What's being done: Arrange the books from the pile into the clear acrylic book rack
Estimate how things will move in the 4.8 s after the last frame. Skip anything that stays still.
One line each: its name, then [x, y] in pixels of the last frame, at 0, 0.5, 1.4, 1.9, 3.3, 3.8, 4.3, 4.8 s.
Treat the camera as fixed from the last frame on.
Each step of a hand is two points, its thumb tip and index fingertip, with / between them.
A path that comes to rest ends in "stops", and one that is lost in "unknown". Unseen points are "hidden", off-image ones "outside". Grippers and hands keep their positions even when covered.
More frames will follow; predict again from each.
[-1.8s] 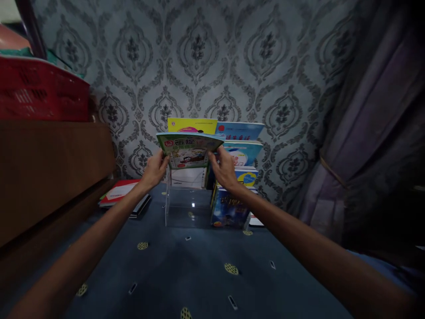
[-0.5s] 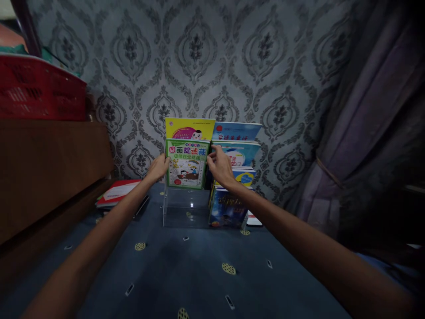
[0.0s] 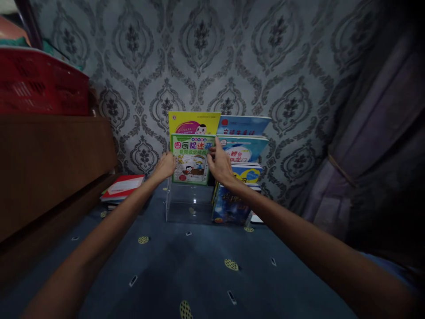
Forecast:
red picture book: [124, 186] [124, 186] [123, 187] [123, 197] [197, 290] [211, 289] [210, 292] [210, 286]
left hand: [174, 157]/[174, 158] [172, 163]/[172, 162] [135, 200]/[130, 191] [124, 211]/[129, 206] [186, 266]/[186, 250] [199, 264]/[199, 251] [197, 262]/[198, 248] [190, 260]/[196, 248]
right hand: [209, 155]/[211, 134] [207, 162]/[206, 143] [192, 214]/[182, 203] [194, 250]/[185, 241] [204, 253]/[197, 252] [202, 257]/[190, 240] [203, 254]/[198, 238] [215, 253]/[209, 237]

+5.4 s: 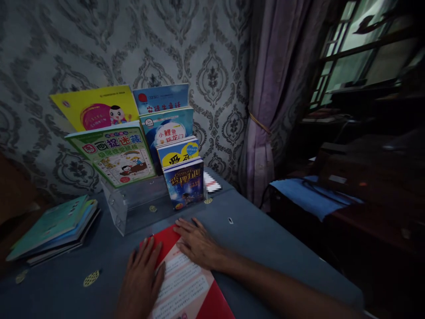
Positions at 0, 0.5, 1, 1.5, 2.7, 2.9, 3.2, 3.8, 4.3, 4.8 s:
left hand: [158, 263]/[161, 244] [171, 252]/[175, 232] [163, 253]/[161, 238] [162, 254]/[158, 239] [144, 296]/[154, 276] [143, 312]/[156, 287] outside/[157, 305] outside [162, 296]/[169, 281] [172, 251]/[177, 240]

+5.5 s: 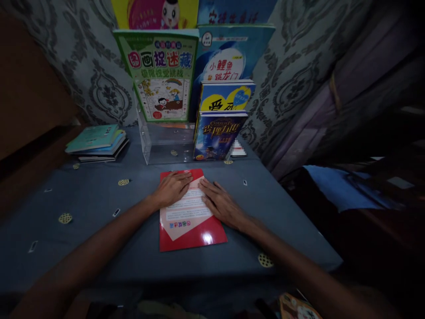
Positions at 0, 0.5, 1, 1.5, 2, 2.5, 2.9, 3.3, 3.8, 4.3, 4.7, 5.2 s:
left hand: [188, 185]/[194, 179] [188, 185]/[194, 179] [189, 186]/[195, 180] [198, 200]/[209, 191] [205, 222]/[221, 215] [187, 254]/[204, 237] [164, 265]/[182, 246] [156, 263]/[173, 252] [156, 263]/[172, 252] [156, 262]/[172, 250] stops
right hand: [203, 198]/[194, 184] [213, 228]/[202, 207] [220, 246]/[207, 224] [220, 245]/[207, 224] [220, 245]/[206, 225] [219, 246]/[206, 227] [220, 247]/[206, 229] [188, 267]/[176, 246] [212, 269]/[200, 247] [214, 259]/[202, 239] [205, 228]/[198, 210] [191, 180]/[189, 174]

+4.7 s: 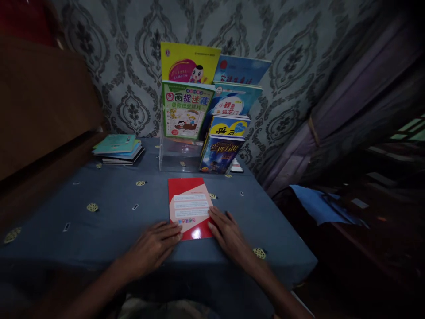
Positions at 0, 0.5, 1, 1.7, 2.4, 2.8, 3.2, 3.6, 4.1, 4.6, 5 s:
red picture book: [191, 206] [191, 206] [191, 206] [191, 206] [191, 206] [191, 206] [191, 206] [194, 208] [197, 223] [196, 217] [205, 200]
left hand: [173, 246]/[186, 237] [174, 245]/[186, 236] [174, 243]/[186, 234] [171, 241]/[185, 231] [172, 241]/[184, 233] [166, 201]/[173, 192] [171, 198]/[176, 192] [172, 199]/[177, 193] [172, 228]/[180, 209] [172, 224]/[180, 210] [182, 199]/[184, 200]
right hand: [211, 224]/[205, 211] [199, 187]/[197, 182] [169, 192]/[167, 183] [184, 186]/[184, 176] [201, 219]/[199, 202] [170, 203]/[169, 191] [174, 230]/[167, 212] [191, 255]/[182, 230] [211, 259]/[196, 243] [216, 247]/[203, 229] [227, 209]/[225, 194]

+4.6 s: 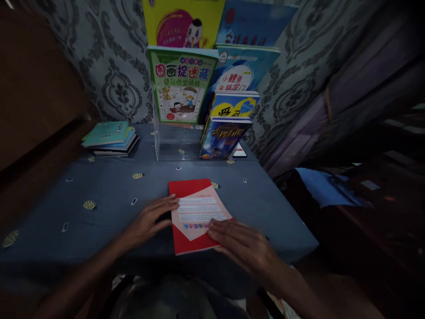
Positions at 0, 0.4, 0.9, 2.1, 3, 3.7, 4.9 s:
red picture book: [197, 212] [206, 194] [208, 177] [194, 196] stops
left hand: [172, 221]/[180, 205] [181, 195]/[183, 195] [180, 171]/[182, 176] [175, 178]/[175, 176] [175, 180]/[177, 172] [163, 207]/[175, 204] [187, 185]/[189, 175]
right hand: [219, 246]/[205, 231] [231, 206]/[229, 188] [226, 186]/[225, 182] [204, 183]/[201, 182] [204, 173]/[199, 166] [205, 174]/[200, 167] [211, 204]/[203, 191]

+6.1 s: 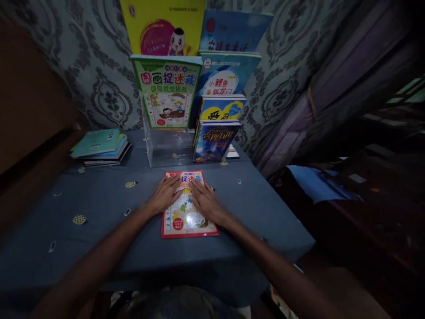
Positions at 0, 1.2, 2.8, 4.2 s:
red picture book: [187, 203] [188, 203] [168, 169] [166, 90]
right hand: [190, 197]/[188, 184] [201, 204]/[200, 191] [191, 167]/[191, 163] [194, 82]/[196, 65]

